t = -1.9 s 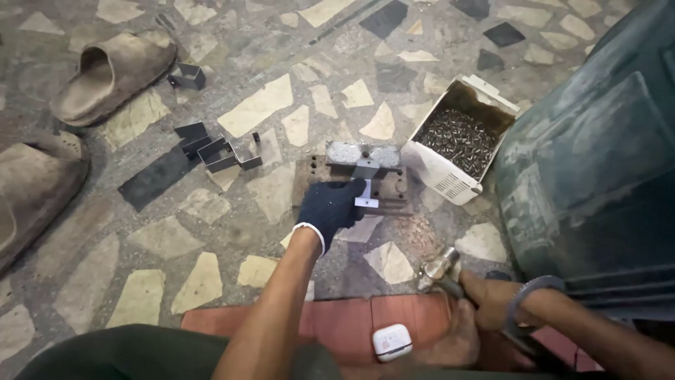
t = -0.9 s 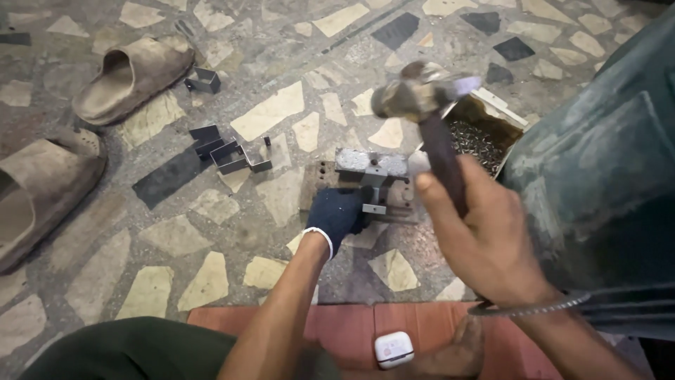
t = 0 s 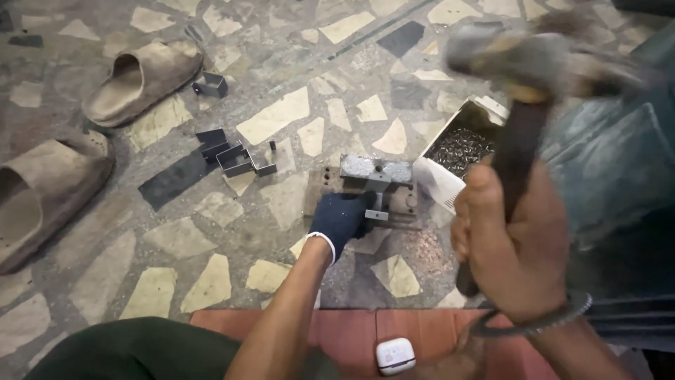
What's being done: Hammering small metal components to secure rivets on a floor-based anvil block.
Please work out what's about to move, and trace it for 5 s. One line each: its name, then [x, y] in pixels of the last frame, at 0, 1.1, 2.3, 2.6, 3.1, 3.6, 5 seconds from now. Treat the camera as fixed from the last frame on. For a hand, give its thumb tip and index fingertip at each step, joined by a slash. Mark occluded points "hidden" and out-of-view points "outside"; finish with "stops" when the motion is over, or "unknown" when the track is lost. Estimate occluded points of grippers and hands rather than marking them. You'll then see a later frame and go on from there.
ball-peen hammer with dark handle: [523, 132] [438, 253] [454, 307] stops
grey U-shaped metal bracket: [378, 199] [379, 201] [329, 159] [198, 119] stops
left hand: [371, 193]/[372, 214] [370, 194]/[374, 214] [332, 176]/[347, 176] [338, 174]/[353, 196] [352, 207]/[355, 199] [352, 206]/[357, 192] [355, 210]/[362, 191]
right hand: [463, 178]/[468, 195] [454, 278]/[463, 262] [461, 184]/[438, 193] [476, 159]/[462, 171] [437, 190]/[461, 173] [472, 178]/[471, 177] [440, 127]/[459, 122]

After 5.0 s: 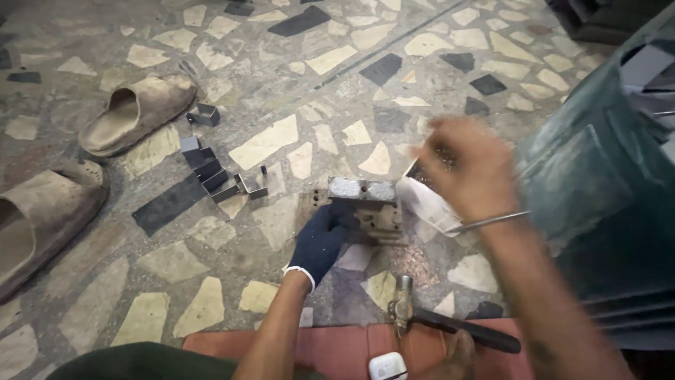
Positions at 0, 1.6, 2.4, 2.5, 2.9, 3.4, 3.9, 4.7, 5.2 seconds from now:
grey U-shaped metal bracket: hidden [628, 112] [387, 238] [383, 232] [449, 221] [404, 231] [385, 236] [362, 218] [360, 219]
grey U-shaped metal bracket: hidden hidden [369, 234] [370, 224] [360, 236] [348, 288] stops
left hand: [342, 230]/[348, 212] [359, 250]/[365, 251] [354, 214]/[371, 219] [352, 212]/[370, 219] [341, 219]/[357, 231] [364, 244]/[374, 238] [372, 239]/[379, 228] [358, 208]/[354, 214] [357, 206]/[354, 214]
right hand: [415, 151]/[432, 147] [643, 95]/[624, 97] [389, 251]/[387, 238] [389, 249]/[389, 233] [471, 202]/[461, 196] [429, 217]/[428, 218] [393, 222]/[401, 222] [367, 208]/[369, 197] [367, 207]/[369, 197]

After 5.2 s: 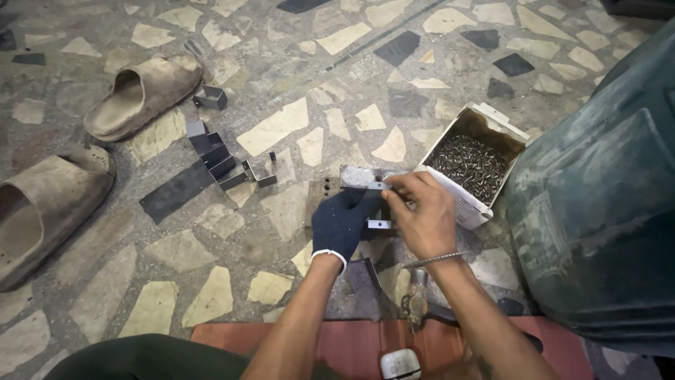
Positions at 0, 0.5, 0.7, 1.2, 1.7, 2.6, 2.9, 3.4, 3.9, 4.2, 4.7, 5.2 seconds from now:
ball-peen hammer with dark handle: [438, 312] [438, 312] [438, 312] [438, 312] [432, 284] [425, 170] [496, 89] [533, 90] [447, 227] [439, 281] [448, 302] [448, 302]
grey U-shaped metal bracket: [378, 206] [377, 206] [377, 207] [379, 208] [378, 207] [379, 208] [380, 204] [380, 206] [379, 207] [381, 216] [404, 223] [390, 216]
left hand: [375, 192]/[371, 201] [374, 193]/[371, 200] [374, 193]/[371, 201] [377, 199]/[374, 209] [375, 200]/[372, 209] [376, 199]/[372, 204] [376, 197]/[370, 207] [377, 198]/[371, 210] [376, 199]/[373, 212] [377, 204]/[375, 200] [395, 227]/[395, 218] [390, 216]/[394, 218]
right hand: [385, 193]/[388, 182] [385, 194]/[388, 183] [386, 195]/[389, 183] [410, 216]/[407, 215] [442, 296]/[441, 284] [436, 179]/[447, 184] [484, 107]/[481, 119] [464, 129]/[459, 145] [440, 239]/[458, 234] [450, 294]/[451, 273] [411, 240]/[411, 235] [403, 212]/[411, 218]

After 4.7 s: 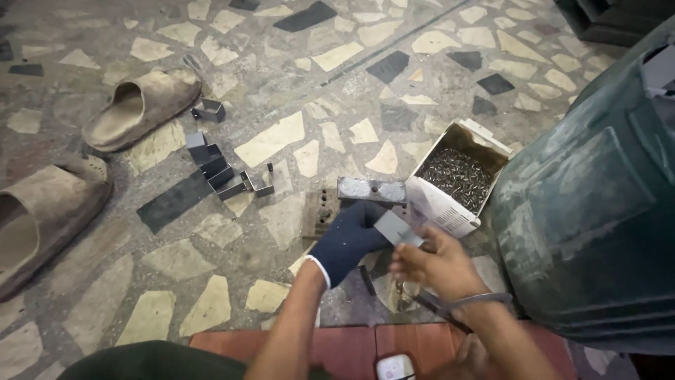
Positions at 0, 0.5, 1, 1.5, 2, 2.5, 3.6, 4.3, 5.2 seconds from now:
grey U-shaped metal bracket: [398, 230] [385, 223] [378, 217] [380, 223] [377, 228] [373, 221] [383, 219] stops
left hand: [390, 233]/[389, 225] [385, 223]/[388, 225] [373, 209]/[369, 208] [375, 211]/[368, 209] [373, 219]/[365, 213] [368, 221]/[363, 226] [378, 211]/[373, 210] [380, 210]/[370, 213] [375, 216]/[365, 221]
right hand: [405, 246]/[404, 242] [397, 219]/[404, 224] [430, 174]/[442, 182] [450, 187]/[448, 187] [477, 172]/[481, 170] [419, 178]/[416, 177] [386, 209]/[386, 195] [385, 207]/[387, 189] [438, 309]/[438, 297]

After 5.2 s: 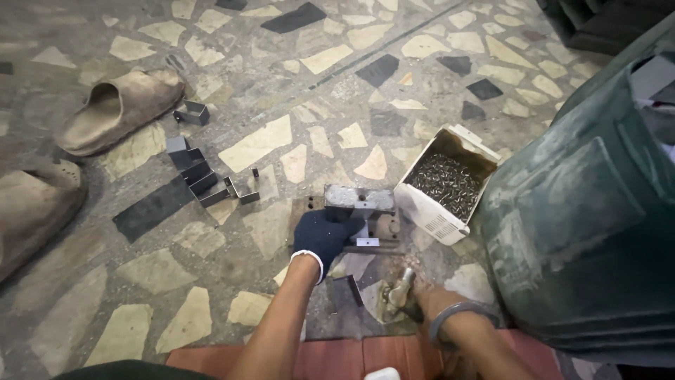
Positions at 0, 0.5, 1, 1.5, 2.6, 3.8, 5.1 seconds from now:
ball-peen hammer with dark handle: [417, 304] [433, 180] [530, 145] [605, 146] [446, 238] hidden [426, 313]
grey U-shaped metal bracket: [365, 225] [367, 222] [367, 220] [364, 219] [366, 224] [195, 230] [195, 230]
grey U-shaped metal bracket: [345, 293] [345, 293] [345, 293] [345, 293] [345, 293] [345, 293] [358, 233]
left hand: [361, 222]/[351, 228] [362, 218]/[350, 226] [361, 217]/[353, 219] [359, 217]/[353, 218] [360, 222]/[355, 228] [308, 190]/[323, 205] [359, 221]/[356, 228]
right hand: [426, 316]/[426, 303] [455, 234]/[444, 245] [488, 226]/[457, 239] [592, 208]/[513, 209] [447, 264]/[469, 270] [365, 299]/[374, 289] [430, 187]/[434, 195]

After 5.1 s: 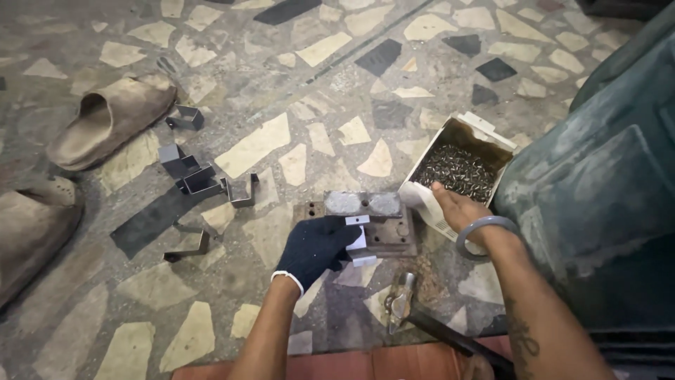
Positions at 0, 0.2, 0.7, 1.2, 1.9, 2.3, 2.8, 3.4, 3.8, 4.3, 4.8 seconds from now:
ball-peen hammer with dark handle: [438, 330] [438, 330] [438, 330] [438, 330] [438, 330] [438, 330] [438, 330] [438, 330] [438, 330] [438, 330] [428, 311]
grey U-shaped metal bracket: [358, 241] [358, 241] [357, 242] [357, 266] [360, 267] [359, 255] [360, 236] [366, 232] stops
left hand: [357, 228]/[356, 234] [358, 230]/[354, 233] [356, 232]/[353, 237] [355, 253]/[354, 245] [350, 253]/[355, 245] [362, 246]/[362, 242] [359, 224]/[359, 219] [363, 222]/[361, 220] [364, 218]/[359, 227] [361, 225]/[357, 227] [358, 225]/[353, 233]
right hand: [435, 186]/[441, 192] [451, 194]/[453, 197] [443, 185]/[445, 178] [375, 213]/[384, 206] [362, 211]/[356, 200] [367, 203]/[376, 186] [374, 224]/[375, 212] [369, 220]/[369, 203] [369, 219]/[368, 204] [413, 235]/[414, 243] [424, 309]/[432, 294]

